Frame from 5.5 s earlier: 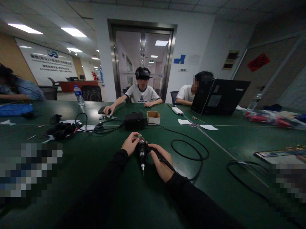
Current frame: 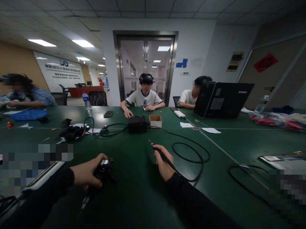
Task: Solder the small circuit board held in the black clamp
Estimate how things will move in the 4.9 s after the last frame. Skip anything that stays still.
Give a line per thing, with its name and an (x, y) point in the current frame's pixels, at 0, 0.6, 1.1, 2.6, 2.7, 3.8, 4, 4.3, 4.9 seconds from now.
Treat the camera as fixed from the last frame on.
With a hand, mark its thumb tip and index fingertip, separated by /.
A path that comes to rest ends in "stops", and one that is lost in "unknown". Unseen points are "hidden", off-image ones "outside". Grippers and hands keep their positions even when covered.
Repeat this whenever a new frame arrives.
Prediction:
black clamp with small circuit board: (99, 174) (148, 153) stops
left hand: (106, 181)/(111, 160) (152, 157)/(147, 143) (144, 138)/(147, 141) (145, 140)/(146, 137) stops

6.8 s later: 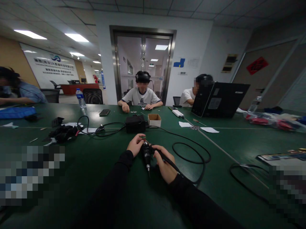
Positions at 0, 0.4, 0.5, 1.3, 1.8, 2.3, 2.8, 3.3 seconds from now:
left hand: (143, 141)/(145, 136) (143, 141)/(145, 136) (143, 141)/(145, 136) (142, 141)/(145, 140) (141, 143)/(144, 144) stops
right hand: (156, 151)/(152, 148) (157, 151)/(152, 148) (157, 151)/(152, 148) (159, 149)/(156, 145) stops

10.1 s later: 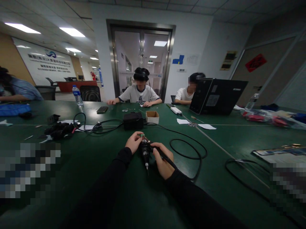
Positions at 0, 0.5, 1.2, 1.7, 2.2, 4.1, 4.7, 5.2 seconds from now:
black clamp with small circuit board: (145, 150) (146, 150) (145, 150) (145, 151) (146, 151) hidden hidden (104, 166)

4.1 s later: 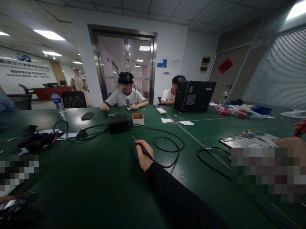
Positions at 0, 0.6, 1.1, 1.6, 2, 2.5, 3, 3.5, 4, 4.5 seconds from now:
black clamp with small circuit board: hidden hidden (88, 170) (125, 148) (127, 148) stops
right hand: (138, 146)/(135, 144) (138, 146)/(134, 144) (138, 145)/(135, 144) (138, 145)/(135, 143) (138, 145)/(135, 143) (138, 145)/(135, 143) (135, 146)/(132, 144) (132, 147)/(128, 144) stops

